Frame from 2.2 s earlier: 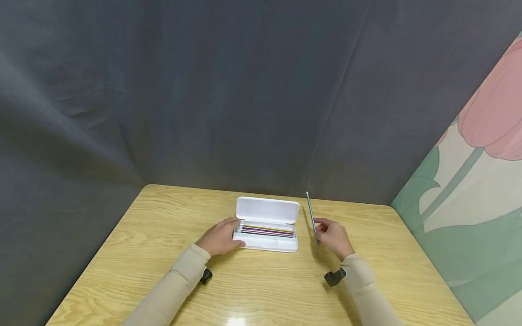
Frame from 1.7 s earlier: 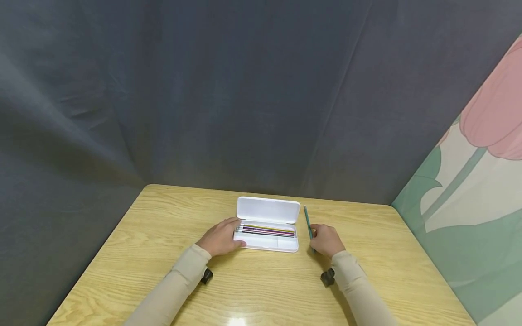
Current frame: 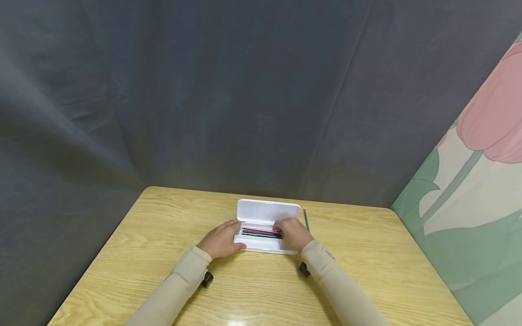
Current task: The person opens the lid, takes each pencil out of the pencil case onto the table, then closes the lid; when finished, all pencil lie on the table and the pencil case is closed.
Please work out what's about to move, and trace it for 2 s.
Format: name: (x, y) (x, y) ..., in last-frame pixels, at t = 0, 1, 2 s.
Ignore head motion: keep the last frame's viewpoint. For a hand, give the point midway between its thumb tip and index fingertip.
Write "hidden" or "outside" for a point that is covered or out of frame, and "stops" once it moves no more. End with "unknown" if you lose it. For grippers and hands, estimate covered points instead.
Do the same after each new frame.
red pencil: (265, 232) (299, 218) (317, 228)
right hand: (285, 234) (322, 225) (329, 238)

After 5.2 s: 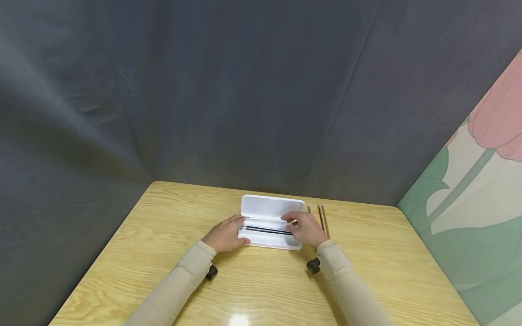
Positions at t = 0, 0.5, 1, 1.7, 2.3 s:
dark blue pencil: (269, 229) (267, 229) (267, 231) (270, 225) (342, 205)
right hand: (290, 223) (285, 231) (285, 232) (290, 230) (348, 211)

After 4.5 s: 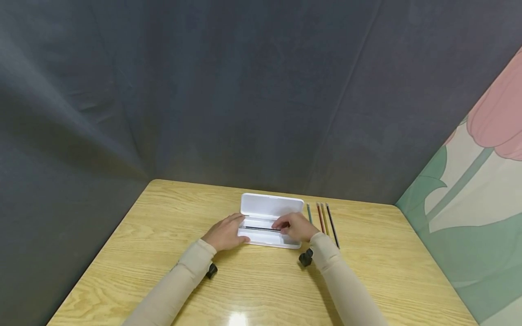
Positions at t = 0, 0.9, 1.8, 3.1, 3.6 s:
black pencil: (269, 229) (343, 221) (339, 228) stops
cream white pencil: hidden hidden hidden (268, 229) (336, 206)
right hand: (284, 229) (351, 223) (303, 216) (287, 230) (341, 209)

